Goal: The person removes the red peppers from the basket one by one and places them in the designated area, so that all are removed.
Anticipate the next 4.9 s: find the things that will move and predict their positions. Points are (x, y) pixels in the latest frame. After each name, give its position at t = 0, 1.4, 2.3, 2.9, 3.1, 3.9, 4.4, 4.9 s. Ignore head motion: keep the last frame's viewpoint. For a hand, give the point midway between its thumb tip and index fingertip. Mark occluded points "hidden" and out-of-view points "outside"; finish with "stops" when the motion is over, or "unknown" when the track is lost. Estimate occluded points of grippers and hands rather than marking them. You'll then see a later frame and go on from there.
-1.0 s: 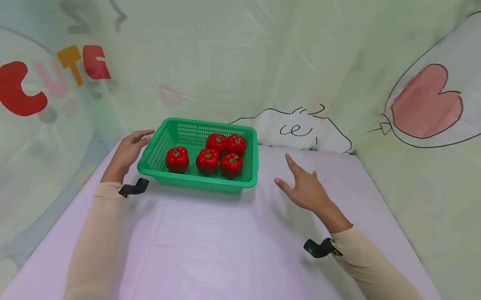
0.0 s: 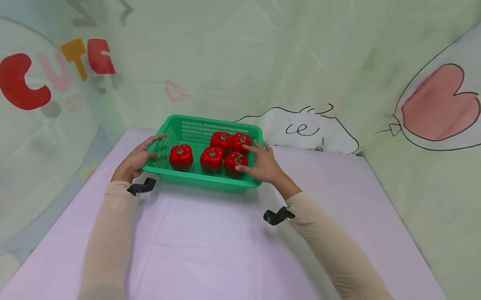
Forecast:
red bell pepper: (235, 164) (236, 161) (261, 137) (281, 145) (282, 149) (280, 155) stops
right hand: (253, 156) (250, 158) (273, 134) (296, 141) (296, 146) (294, 151) (287, 135) (234, 153)

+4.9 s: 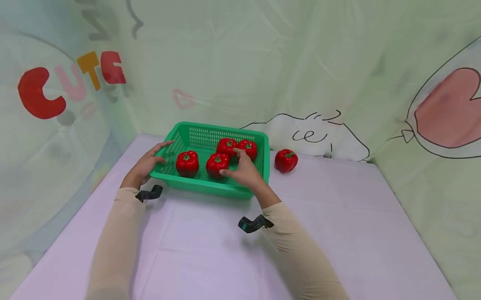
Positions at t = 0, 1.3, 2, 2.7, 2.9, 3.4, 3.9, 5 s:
red bell pepper: (217, 165) (220, 164) (230, 159) (254, 149) (270, 143) (303, 143) (321, 157) (321, 162)
right hand: (239, 159) (233, 162) (243, 157) (266, 146) (281, 141) (316, 141) (335, 155) (339, 153)

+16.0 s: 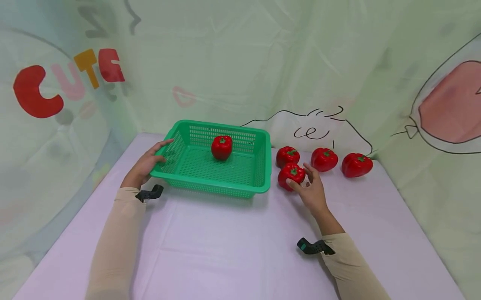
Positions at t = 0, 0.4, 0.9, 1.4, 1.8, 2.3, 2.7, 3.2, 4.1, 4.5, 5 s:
red bell pepper: (222, 148) (222, 148) (222, 148) (221, 148) (221, 148) (220, 147) (222, 147) (229, 138) (270, 148) (308, 164) (331, 178)
right hand: (309, 170) (297, 147) (249, 129) (242, 137) (236, 139) (234, 141) (236, 142) (244, 135) (286, 143) (323, 159) (347, 175)

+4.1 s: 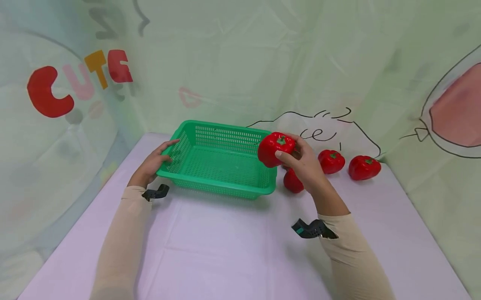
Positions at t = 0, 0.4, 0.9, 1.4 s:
red bell pepper: (276, 149) (313, 166) (337, 180) hidden
right hand: (292, 145) (330, 161) (354, 178) unknown

